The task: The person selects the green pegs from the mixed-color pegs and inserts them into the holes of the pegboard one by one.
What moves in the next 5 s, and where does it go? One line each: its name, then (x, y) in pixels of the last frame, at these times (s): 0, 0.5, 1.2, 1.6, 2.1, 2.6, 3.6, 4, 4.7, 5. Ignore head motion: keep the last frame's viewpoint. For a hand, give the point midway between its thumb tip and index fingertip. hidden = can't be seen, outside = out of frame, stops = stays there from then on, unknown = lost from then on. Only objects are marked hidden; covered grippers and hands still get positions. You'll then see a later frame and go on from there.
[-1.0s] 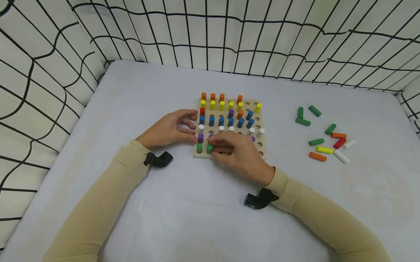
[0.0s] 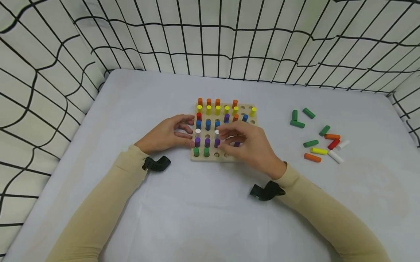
right hand: (212, 140) (232, 133) (265, 127) (279, 127) (296, 124) (302, 125) (300, 137) stops

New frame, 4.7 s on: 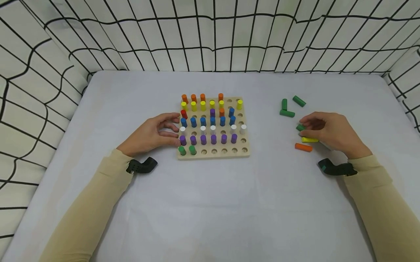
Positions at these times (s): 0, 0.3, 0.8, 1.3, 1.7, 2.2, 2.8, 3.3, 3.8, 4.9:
green peg: (301, 127) (300, 127) (297, 122) (286, 126) (279, 129) (263, 129) (240, 135) (221, 139) (208, 142) (198, 150)
right hand: (291, 130) (290, 129) (289, 125) (278, 127) (271, 128) (257, 127) (235, 131) (217, 136) (204, 141) (193, 150)

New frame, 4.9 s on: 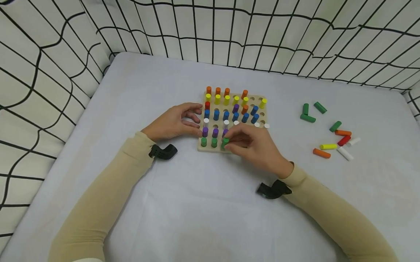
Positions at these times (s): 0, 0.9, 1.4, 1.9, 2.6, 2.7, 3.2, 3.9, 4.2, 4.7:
right hand: (218, 144) (218, 143) (218, 144) (219, 143) (224, 139) (226, 137) (244, 121) (279, 102) (296, 94) (309, 96)

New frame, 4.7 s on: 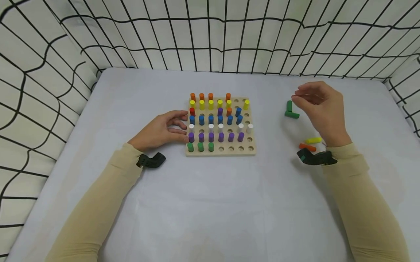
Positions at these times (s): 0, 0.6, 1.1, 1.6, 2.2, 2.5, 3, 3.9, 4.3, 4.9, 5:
green peg: (292, 115) (292, 115) (292, 115) (292, 115) (290, 116) (290, 118) (289, 119) (288, 114) (287, 114) (283, 114) (282, 115)
right hand: (286, 94) (291, 98) (289, 104) (287, 111) (284, 115) (282, 118) (281, 120) (277, 115) (276, 115) (273, 113) (272, 113)

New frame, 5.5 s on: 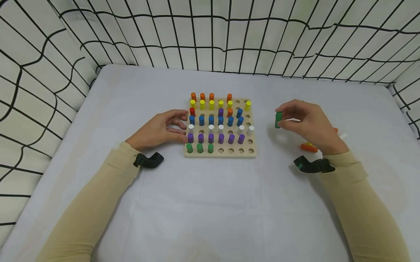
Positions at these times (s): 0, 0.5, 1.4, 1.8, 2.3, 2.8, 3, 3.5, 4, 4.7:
green peg: (278, 120) (273, 123) (263, 127) (257, 131) (248, 135) (242, 139) (239, 141) (232, 143) (221, 145) (222, 147)
right hand: (269, 118) (265, 121) (254, 125) (248, 129) (239, 134) (234, 139) (232, 140) (223, 144) (213, 146) (213, 148)

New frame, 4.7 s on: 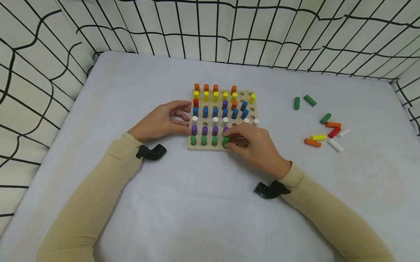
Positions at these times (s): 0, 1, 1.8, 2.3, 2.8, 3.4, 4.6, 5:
right hand: (218, 142) (218, 142) (246, 116) (277, 92) (291, 86) (294, 83) (288, 96) (289, 97)

